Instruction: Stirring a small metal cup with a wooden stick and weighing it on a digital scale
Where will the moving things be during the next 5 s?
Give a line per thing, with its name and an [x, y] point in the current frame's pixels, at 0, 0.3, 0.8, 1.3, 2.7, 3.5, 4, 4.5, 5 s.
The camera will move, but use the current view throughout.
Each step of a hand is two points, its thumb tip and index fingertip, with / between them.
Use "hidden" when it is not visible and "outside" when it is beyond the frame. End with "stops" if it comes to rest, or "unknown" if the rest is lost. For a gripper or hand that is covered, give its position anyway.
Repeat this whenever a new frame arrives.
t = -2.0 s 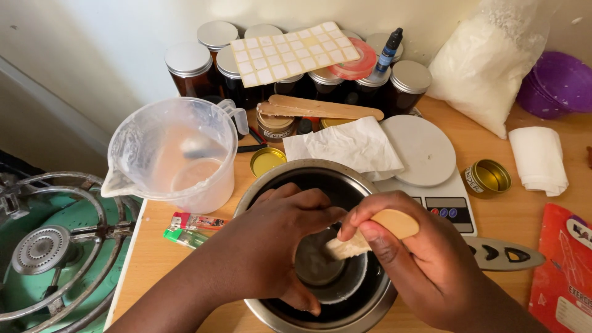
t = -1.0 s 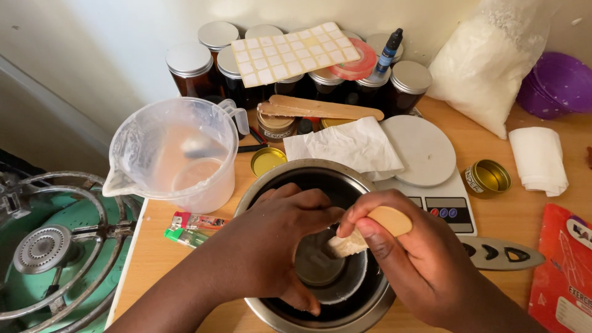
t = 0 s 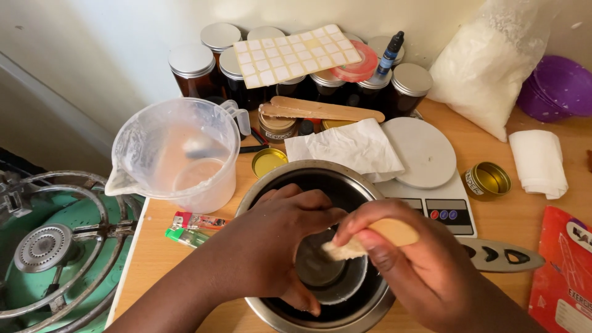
wooden stirring stick: [361, 242] [354, 246] [365, 234] [364, 240] [365, 245] [345, 246] [360, 248] [361, 236] [350, 258]
left hand: [318, 320]/[354, 229] [318, 322]/[352, 227] [316, 323]/[352, 222] [315, 322]/[352, 227] [315, 324]/[352, 228] [316, 323]/[350, 228] [318, 322]/[345, 218] stops
right hand: [372, 237]/[346, 232] [362, 241]/[339, 238] [380, 225]/[358, 219] [375, 238]/[352, 228] [370, 249]/[344, 236] [348, 248]/[329, 239] [363, 235]/[343, 242] [368, 235]/[344, 225] [350, 254]/[328, 257]

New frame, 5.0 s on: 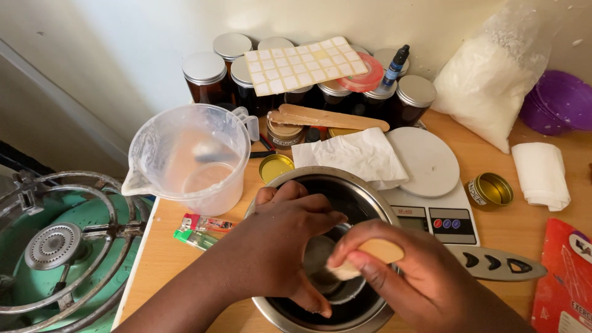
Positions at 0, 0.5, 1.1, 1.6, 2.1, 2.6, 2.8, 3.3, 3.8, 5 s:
wooden stirring stick: [357, 261] [362, 243] [365, 242] [367, 239] [364, 254] [358, 262] [367, 235] [389, 239] [480, 251] [498, 247]
small metal cup: [330, 265] [332, 265] [332, 264] [333, 264] [331, 265] [331, 266] [333, 263] [331, 256] [347, 235] [338, 252]
left hand: [328, 323]/[347, 221] [328, 323]/[350, 232] [326, 325]/[350, 228] [327, 325]/[354, 233] [327, 326]/[351, 228] [327, 325]/[350, 224] [327, 323]/[351, 230] [330, 313]/[341, 213] [352, 300]/[341, 211] [340, 307]/[343, 217]
right hand: [357, 257]/[335, 260] [365, 241]/[346, 236] [369, 233]/[352, 230] [370, 236]/[352, 231] [367, 247]/[347, 245] [353, 269]/[336, 266] [370, 236]/[351, 229] [408, 237]/[384, 225] [537, 257]/[518, 237] outside/[563, 236]

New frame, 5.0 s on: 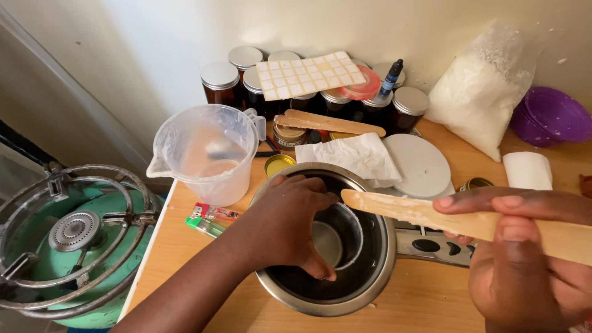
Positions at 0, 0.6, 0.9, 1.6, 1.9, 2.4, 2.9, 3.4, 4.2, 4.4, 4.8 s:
wooden stirring stick: [458, 218] [355, 221] [348, 217] [348, 235] [344, 229] [363, 220] [350, 219] [355, 211] [358, 222] [350, 214] [352, 228]
right hand: [527, 218]/[508, 208] [360, 213]/[348, 205] [354, 213]/[334, 211] [346, 233]/[331, 233] [345, 226]/[329, 229] [368, 199]/[355, 213] [351, 217]/[335, 217] [362, 202]/[345, 203] [358, 207]/[344, 211] [353, 212]/[336, 210] [353, 219]/[339, 221]

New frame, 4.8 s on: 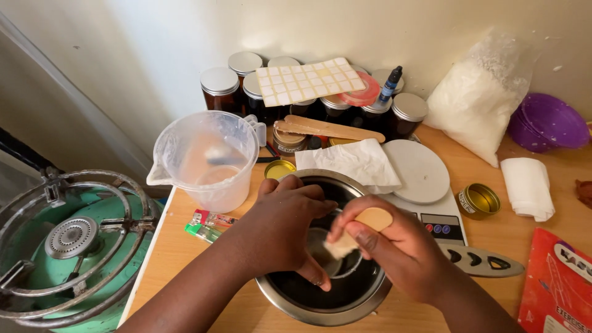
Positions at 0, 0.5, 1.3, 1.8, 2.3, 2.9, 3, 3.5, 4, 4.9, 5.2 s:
wooden stirring stick: [353, 236] [353, 223] [359, 230] [363, 211] [405, 193] [415, 199] [382, 209] [361, 213] [360, 231] [351, 230] [353, 235]
right hand: [355, 227]/[340, 229] [353, 222]/[337, 220] [363, 214]/[349, 222] [383, 178]/[376, 182] [426, 166]/[424, 164] [440, 172]/[434, 170] [401, 185]/[395, 180] [369, 198]/[358, 196] [362, 212]/[349, 219] [352, 224]/[337, 226] [352, 224]/[336, 230]

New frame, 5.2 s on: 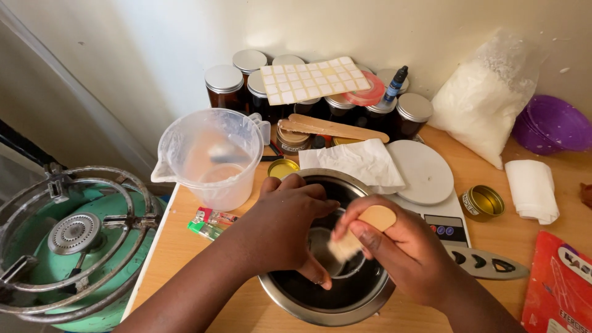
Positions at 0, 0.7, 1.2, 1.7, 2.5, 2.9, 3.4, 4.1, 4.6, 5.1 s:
wooden stirring stick: [357, 236] [365, 231] [361, 227] [364, 219] [364, 241] [365, 227] [359, 229] [367, 209] stops
left hand: [328, 295]/[339, 209] [328, 294]/[338, 212] [327, 298]/[340, 218] [326, 297]/[340, 210] [328, 297]/[340, 209] [327, 296]/[340, 212] [329, 296]/[340, 211] [334, 290]/[337, 200] stops
right hand: [357, 224]/[341, 230] [371, 208]/[356, 211] [363, 216]/[351, 219] [366, 211]/[353, 209] [364, 228]/[349, 237] [367, 217]/[355, 223] [362, 227]/[340, 231] [466, 186]/[437, 153] [474, 213]/[496, 178] [475, 212]/[496, 180]

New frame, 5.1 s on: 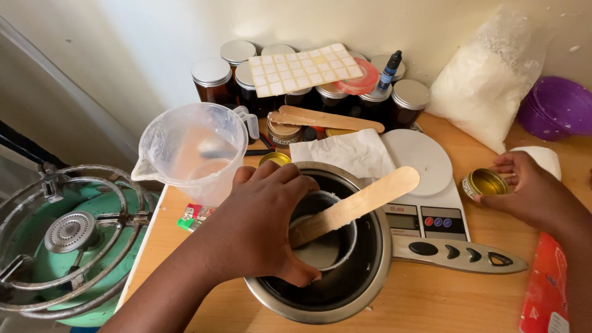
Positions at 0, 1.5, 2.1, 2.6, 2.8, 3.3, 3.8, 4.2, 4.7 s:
wooden stirring stick: [353, 206] [353, 206] [353, 206] [353, 206] [359, 199] [396, 197] [427, 203] [423, 186] [371, 179]
small metal cup: [317, 231] [312, 224] [315, 226] [316, 225] [320, 227] [323, 221] [319, 215] [316, 213] [327, 203]
small open gold tin with label: [485, 186] [410, 155] stops
left hand: [314, 286]/[318, 194] [307, 277]/[310, 186] [310, 280]/[313, 190] [312, 282]/[313, 189] [314, 286]/[316, 190] [319, 278]/[314, 191] [317, 273]/[312, 179] [315, 270]/[306, 179] [330, 259]/[318, 161]
right hand: [473, 201]/[496, 167] [429, 213]/[447, 234] [465, 217]/[442, 205] [476, 145]/[454, 137] [439, 159]/[409, 147] [464, 185]/[448, 173] [510, 205]/[495, 184] [520, 155]/[504, 155] [497, 146]/[460, 127]

